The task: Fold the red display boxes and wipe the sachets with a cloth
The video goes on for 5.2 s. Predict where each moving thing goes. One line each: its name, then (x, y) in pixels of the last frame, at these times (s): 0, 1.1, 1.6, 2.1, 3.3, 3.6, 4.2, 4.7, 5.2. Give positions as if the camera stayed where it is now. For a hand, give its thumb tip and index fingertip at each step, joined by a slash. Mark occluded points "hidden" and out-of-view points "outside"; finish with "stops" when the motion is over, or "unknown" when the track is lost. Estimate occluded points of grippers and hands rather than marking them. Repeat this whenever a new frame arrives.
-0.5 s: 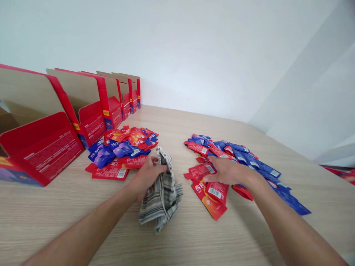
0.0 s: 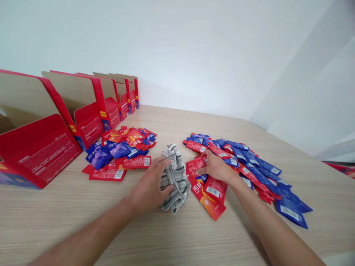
striped gray cloth: (176, 179) (170, 172) (173, 187) (176, 188) (177, 187) (177, 178) (179, 177) (177, 183) (178, 183)
red sachet: (196, 165) (185, 156) (172, 170) (181, 158) (129, 142) (122, 144) stops
blue sachet: hidden hidden (198, 167) (198, 167) (198, 167) (198, 167) (199, 162) (174, 164) (178, 168)
left hand: (171, 186)/(173, 164) (219, 226)/(208, 249) (172, 204)/(172, 166) (171, 200)/(168, 165) (168, 193)/(172, 184) (167, 193)/(172, 184) (168, 191)/(173, 182) (169, 191)/(174, 187) (168, 192)/(173, 189)
right hand: (197, 171)/(200, 158) (191, 160)/(187, 154) (168, 190)/(167, 167) (194, 157)/(186, 148) (137, 141)/(139, 138) (174, 141)/(173, 138) (201, 166)/(203, 158) (173, 178)/(171, 162) (183, 173)/(177, 163)

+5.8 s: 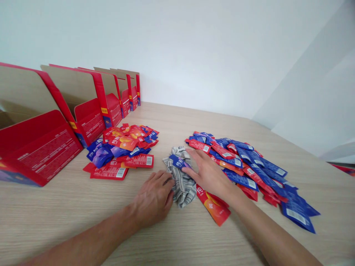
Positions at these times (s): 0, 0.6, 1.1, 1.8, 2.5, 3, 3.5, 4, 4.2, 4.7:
blue sachet: (181, 163) (176, 165) (183, 166) (127, 132) stops
red sachet: (219, 183) (219, 183) (219, 183) (221, 183) (222, 182) (190, 153) (178, 166) (180, 168) (178, 168) (176, 155)
right hand: (185, 169)/(185, 153) (176, 172)/(174, 161) (189, 165)/(177, 156) (155, 140)/(156, 137) (217, 187)/(210, 179) (196, 163)/(189, 147) (179, 178)/(178, 168) (190, 161)/(183, 168) (183, 164)/(183, 157) (168, 167)/(167, 153)

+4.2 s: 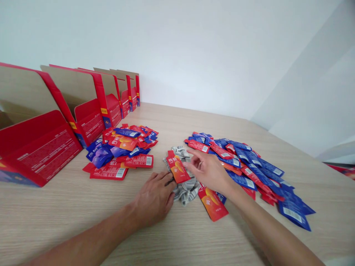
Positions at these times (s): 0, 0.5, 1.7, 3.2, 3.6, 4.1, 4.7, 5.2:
striped gray cloth: (185, 180) (183, 181) (184, 181) (179, 167) (183, 176) (183, 174) (181, 175) (180, 172)
red sachet: (178, 168) (176, 156) (183, 160) (113, 143) (77, 163) stops
red sachet: (212, 202) (212, 202) (212, 202) (212, 202) (212, 202) (206, 181) (185, 157) (178, 171)
right hand: (183, 164)/(183, 157) (167, 167)/(167, 153) (190, 161)/(179, 154) (122, 145)/(123, 142) (177, 151)/(172, 145) (215, 199)/(207, 180) (188, 168)/(186, 155) (183, 176)/(177, 178)

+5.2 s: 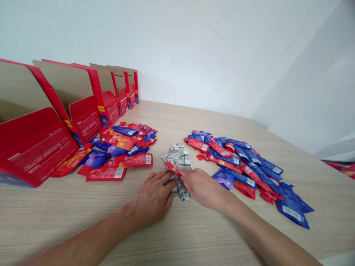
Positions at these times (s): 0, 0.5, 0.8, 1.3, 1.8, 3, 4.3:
striped gray cloth: (179, 171) (179, 176) (180, 176) (183, 181) (179, 164) (184, 176) (184, 178)
red sachet: (176, 171) (178, 159) (178, 163) (167, 158) (104, 151) (95, 156) (95, 156)
red sachet: (197, 145) (197, 145) (197, 145) (197, 145) (197, 145) (183, 149) (180, 160)
right hand: (182, 175)/(176, 177) (176, 166)/(175, 161) (177, 172)/(176, 171) (169, 153)/(169, 152) (98, 161)/(104, 145) (184, 146)/(182, 142) (182, 156)/(178, 152)

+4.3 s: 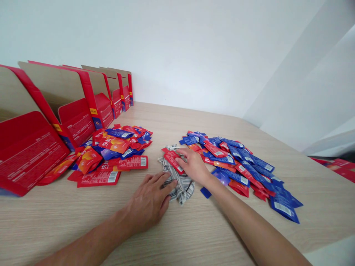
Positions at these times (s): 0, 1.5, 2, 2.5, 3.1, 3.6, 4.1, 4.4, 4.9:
striped gray cloth: (179, 180) (174, 177) (180, 178) (174, 166) (179, 173) (178, 173) (175, 174) stops
red sachet: (175, 161) (171, 166) (162, 147) (99, 156) stops
blue sachet: (217, 180) (217, 180) (217, 180) (217, 180) (214, 186) (203, 153) (170, 159) (172, 167) (172, 160)
right hand: (177, 158)/(173, 153) (176, 176)/(171, 172) (167, 150)/(162, 142) (122, 149)/(118, 140) (229, 190)/(205, 176) (210, 158)/(204, 150) (171, 170)/(170, 167) (179, 171)/(176, 176) (173, 167)/(173, 166)

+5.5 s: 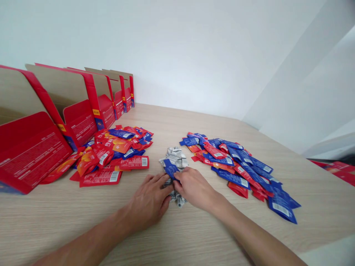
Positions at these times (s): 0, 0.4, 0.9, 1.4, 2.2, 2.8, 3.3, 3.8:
striped gray cloth: (175, 173) (182, 186) (176, 171) (179, 173) stops
blue sachet: (171, 170) (164, 161) (113, 147) stops
red sachet: (214, 151) (214, 151) (214, 151) (210, 148) (174, 161) (184, 155) (177, 159) (178, 158)
left hand: (167, 196)/(175, 190) (169, 197)/(177, 187) (166, 198)/(177, 188) (168, 196)/(177, 187) (170, 202)/(182, 190) (170, 206)/(183, 194) stops
right hand: (175, 180)/(177, 185) (170, 156)/(169, 164) (130, 144)/(131, 145) (204, 152)/(209, 150) (174, 165)/(172, 162) (185, 157)/(185, 161) (175, 167)/(176, 160) (182, 164)/(182, 165)

